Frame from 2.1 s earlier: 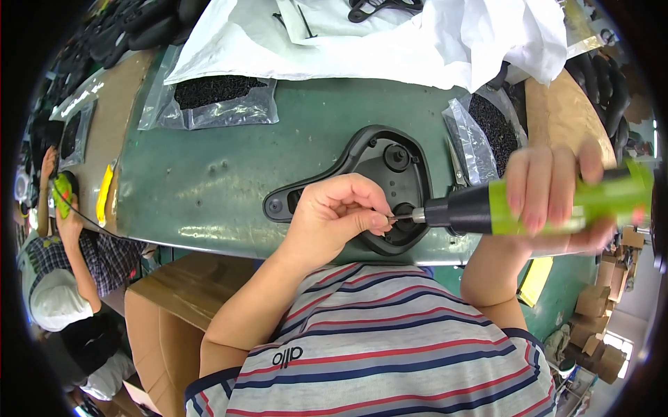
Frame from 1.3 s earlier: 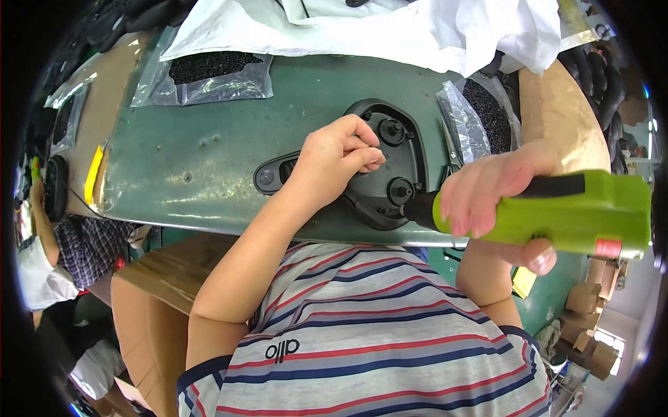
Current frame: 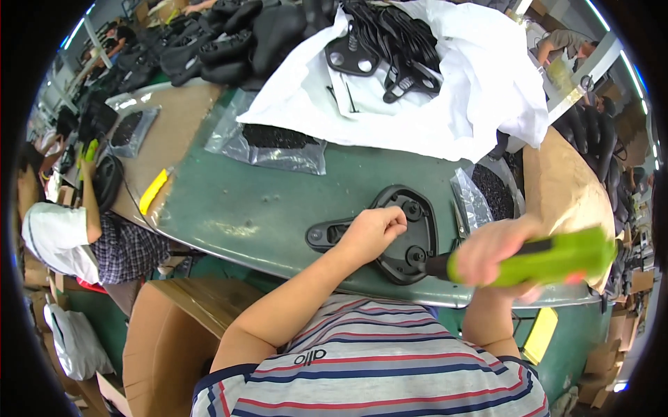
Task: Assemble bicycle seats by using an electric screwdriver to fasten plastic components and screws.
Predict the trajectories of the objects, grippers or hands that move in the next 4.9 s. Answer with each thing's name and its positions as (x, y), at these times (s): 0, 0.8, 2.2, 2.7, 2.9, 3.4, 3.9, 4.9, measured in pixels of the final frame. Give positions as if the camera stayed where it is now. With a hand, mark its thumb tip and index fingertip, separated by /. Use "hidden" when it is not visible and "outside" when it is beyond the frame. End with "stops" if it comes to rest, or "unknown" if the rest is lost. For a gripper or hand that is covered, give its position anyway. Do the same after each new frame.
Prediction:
green electric screwdriver: (527, 261) (420, 168) (544, 233) stops
black bicycle seat: (388, 238) (363, 249) hidden hidden hidden hidden hidden hidden
bunch of black bicycle seats: hidden hidden hidden (604, 277) (604, 277) (604, 277) (604, 277) (619, 260)
left hand: (399, 227)/(397, 226) (342, 239)/(334, 233) (575, 217)/(588, 198) (568, 220)/(584, 202) (566, 215)/(582, 197) (575, 278)/(584, 262) (577, 327)/(582, 314) (616, 248)/(618, 238)
right hand: (518, 292)/(500, 249) (391, 197)/(404, 180) unknown

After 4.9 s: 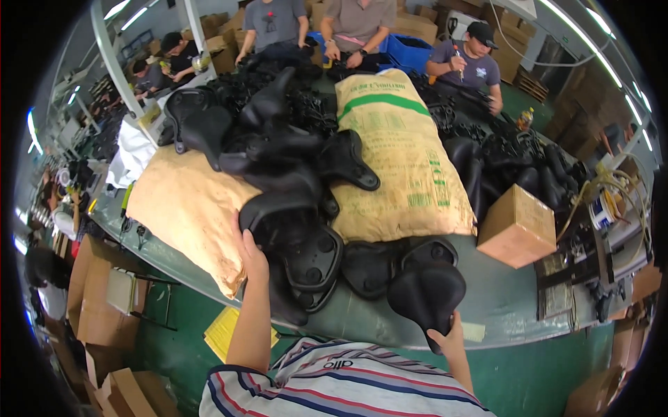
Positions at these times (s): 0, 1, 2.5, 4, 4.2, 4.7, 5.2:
bunch of black bicycle seats: (360, 271) (338, 278) (324, 278) (306, 270) (309, 276) (273, 122) (311, 94)
left hand: (257, 233)/(240, 212) (255, 305)/(234, 299) (324, 320)/(318, 312) (272, 290)/(286, 286) (285, 303)/(292, 294) (221, 139)/(239, 131) (248, 137)/(239, 121)
right hand: (426, 330)/(446, 307) (455, 261)/(467, 262) (363, 276)/(377, 260) (354, 266)/(343, 273) (346, 281)/(335, 284) (359, 121)/(348, 118) (421, 328)/(418, 324)

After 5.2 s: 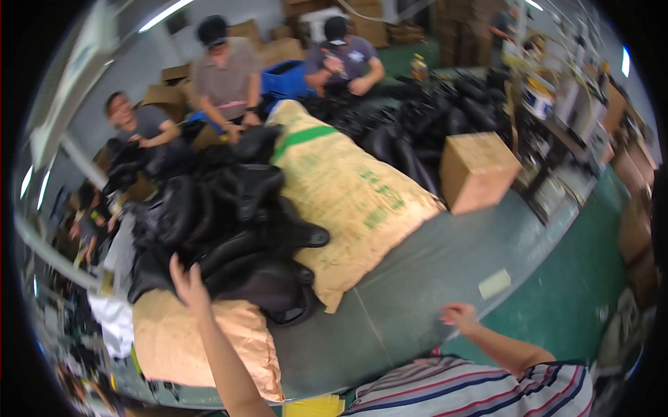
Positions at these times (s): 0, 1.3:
left hand: (190, 268)/(173, 257) (549, 269)/(553, 268)
right hand: (448, 312)/(443, 310) (646, 241)/(645, 240)

